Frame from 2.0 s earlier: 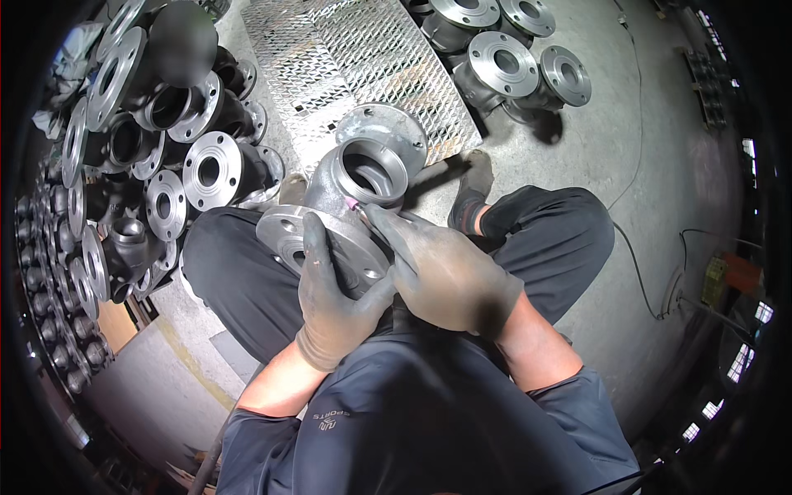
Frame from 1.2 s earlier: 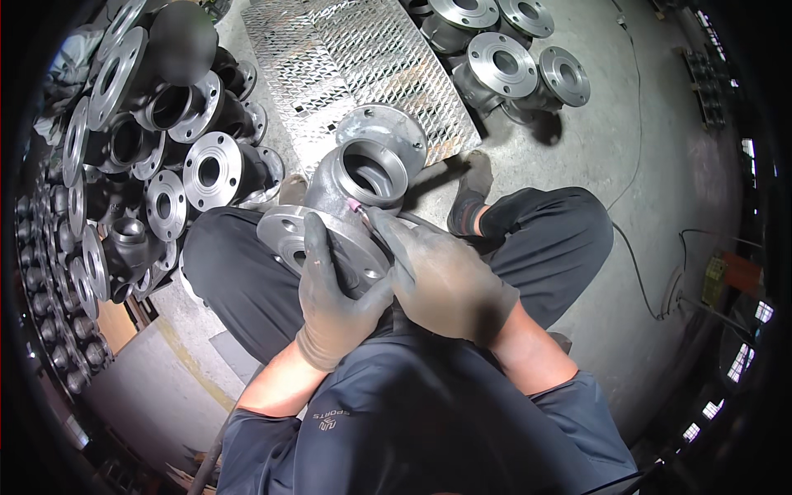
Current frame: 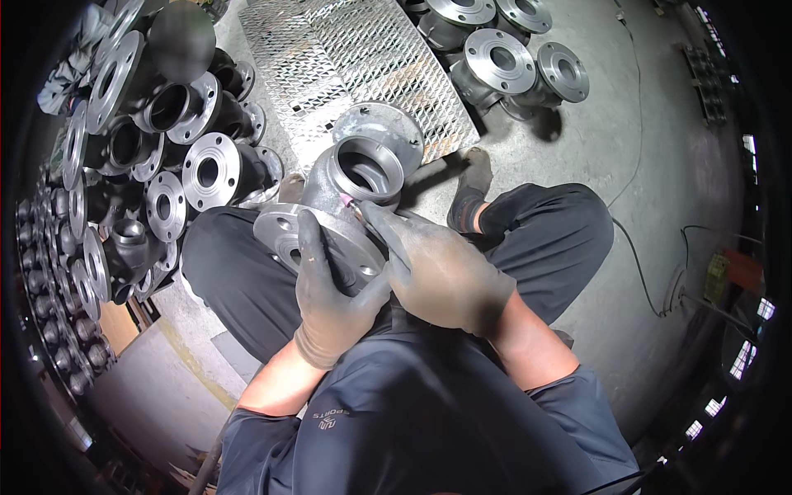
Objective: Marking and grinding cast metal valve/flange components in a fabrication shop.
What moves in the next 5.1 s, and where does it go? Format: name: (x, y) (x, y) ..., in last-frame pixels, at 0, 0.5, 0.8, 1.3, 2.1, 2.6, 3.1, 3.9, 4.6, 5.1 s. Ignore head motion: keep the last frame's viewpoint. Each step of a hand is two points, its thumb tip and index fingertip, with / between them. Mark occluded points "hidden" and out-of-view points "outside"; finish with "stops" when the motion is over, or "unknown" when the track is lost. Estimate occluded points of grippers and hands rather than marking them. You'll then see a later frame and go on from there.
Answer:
pencil die grinder with pink stone tip: (370, 226) (370, 227) (371, 227) (370, 226) (372, 230) (388, 237) (377, 229) (372, 226) (379, 231) (372, 225)

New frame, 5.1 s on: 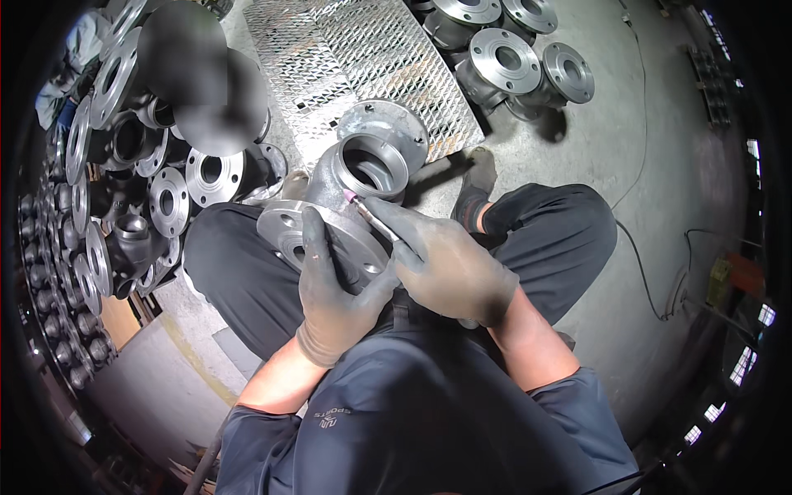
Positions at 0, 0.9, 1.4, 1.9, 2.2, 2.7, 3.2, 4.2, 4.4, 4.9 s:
pencil die grinder with pink stone tip: (376, 223) (378, 230) (379, 232) (379, 231) (376, 230) (391, 244) (381, 229) (387, 226) (384, 225) (384, 220)
right hand: (401, 247)/(372, 200) (409, 259)/(391, 209) (411, 260)/(396, 219) (408, 260)/(386, 210) (404, 257)/(384, 211) (417, 272)/(394, 220) (403, 262)/(383, 203) (403, 256)/(386, 201) (400, 259)/(384, 202) (411, 244)/(381, 204)

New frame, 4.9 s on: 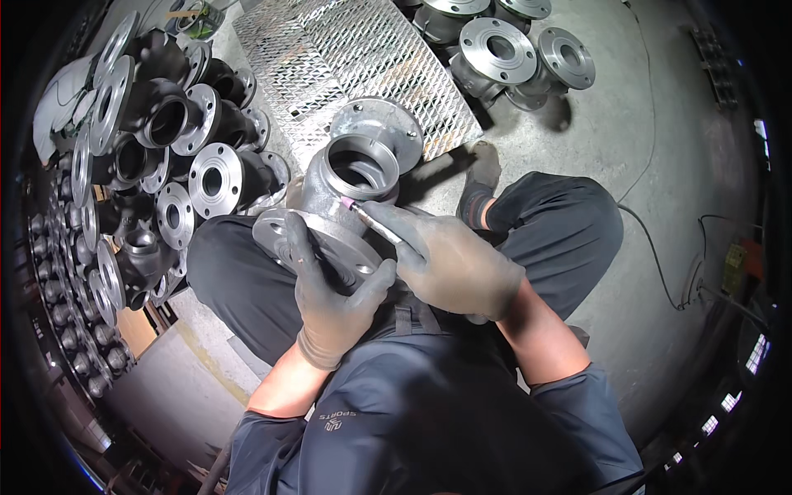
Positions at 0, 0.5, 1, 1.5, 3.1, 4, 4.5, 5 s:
left hand: (384, 268)/(287, 215) (394, 273)/(296, 218) (398, 274)/(300, 219) (399, 275)/(301, 221) (397, 273)/(307, 220) stops

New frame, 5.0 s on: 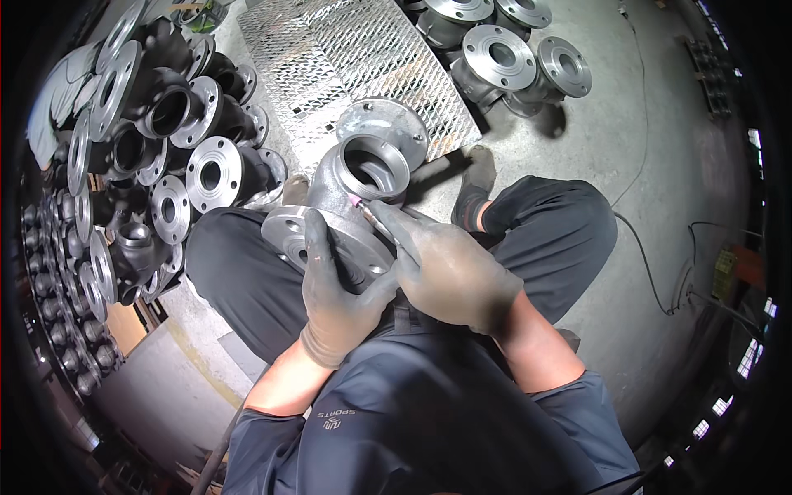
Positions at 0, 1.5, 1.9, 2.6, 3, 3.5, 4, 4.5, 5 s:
right hand: (402, 254)/(385, 202) (408, 255)/(384, 205) (412, 250)/(385, 206) (417, 245)/(384, 209) stops

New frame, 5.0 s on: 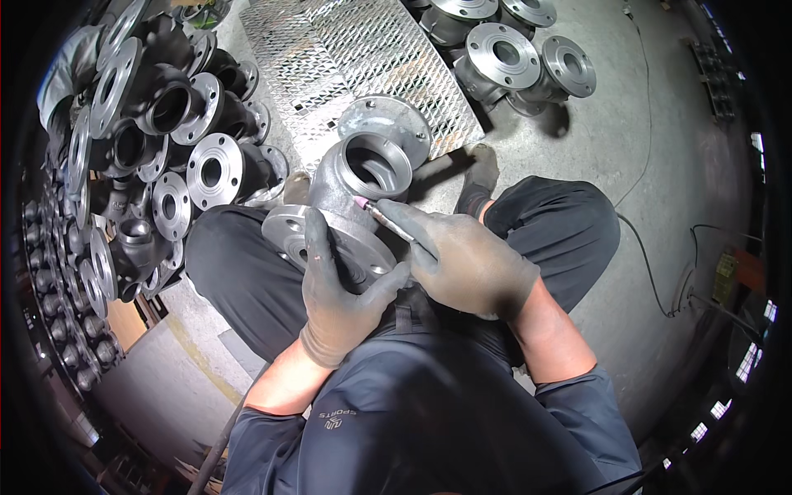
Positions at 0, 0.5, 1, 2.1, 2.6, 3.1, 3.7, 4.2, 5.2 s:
right hand: (420, 246)/(389, 205) (417, 256)/(393, 203) (410, 254)/(390, 203) (418, 262)/(397, 214) (414, 262)/(393, 214) (405, 258)/(392, 206) (403, 252)/(385, 198) (415, 259)/(392, 208) (406, 255)/(391, 204)

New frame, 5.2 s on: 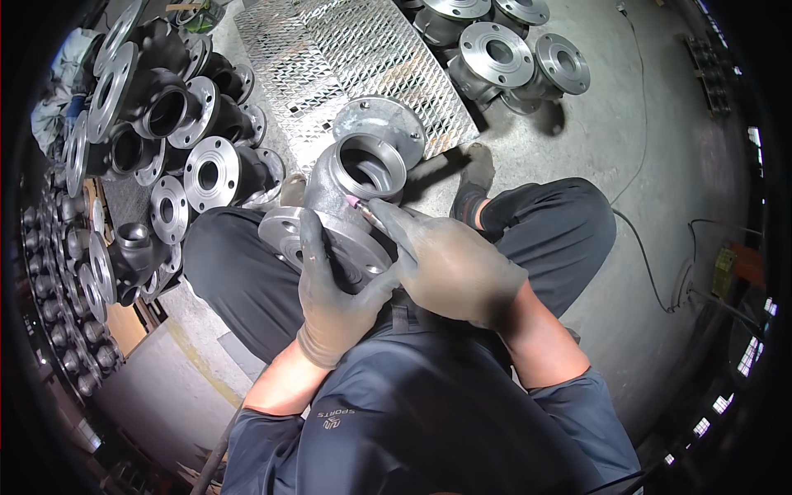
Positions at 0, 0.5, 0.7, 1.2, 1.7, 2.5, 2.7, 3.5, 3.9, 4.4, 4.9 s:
flanged cast metal valve body: (342, 192) (341, 191) (342, 190) (342, 191) (343, 191) (343, 191) (343, 191) (340, 197) (339, 200) (320, 158) (315, 132)
pencil die grinder with pink stone tip: (377, 225) (378, 222) (378, 219) (386, 228) (383, 226) (387, 222) (397, 230) (372, 232) (335, 249) (419, 183) (405, 146)
right hand: (401, 253)/(385, 203) (410, 249)/(387, 199) (411, 246)/(389, 195) (419, 257)/(392, 209) (406, 249)/(385, 207) (409, 240)/(385, 201) (423, 249)/(393, 206) (395, 259)/(376, 210) (373, 276)/(347, 231) (439, 208)/(419, 164) (410, 155)/(396, 128)

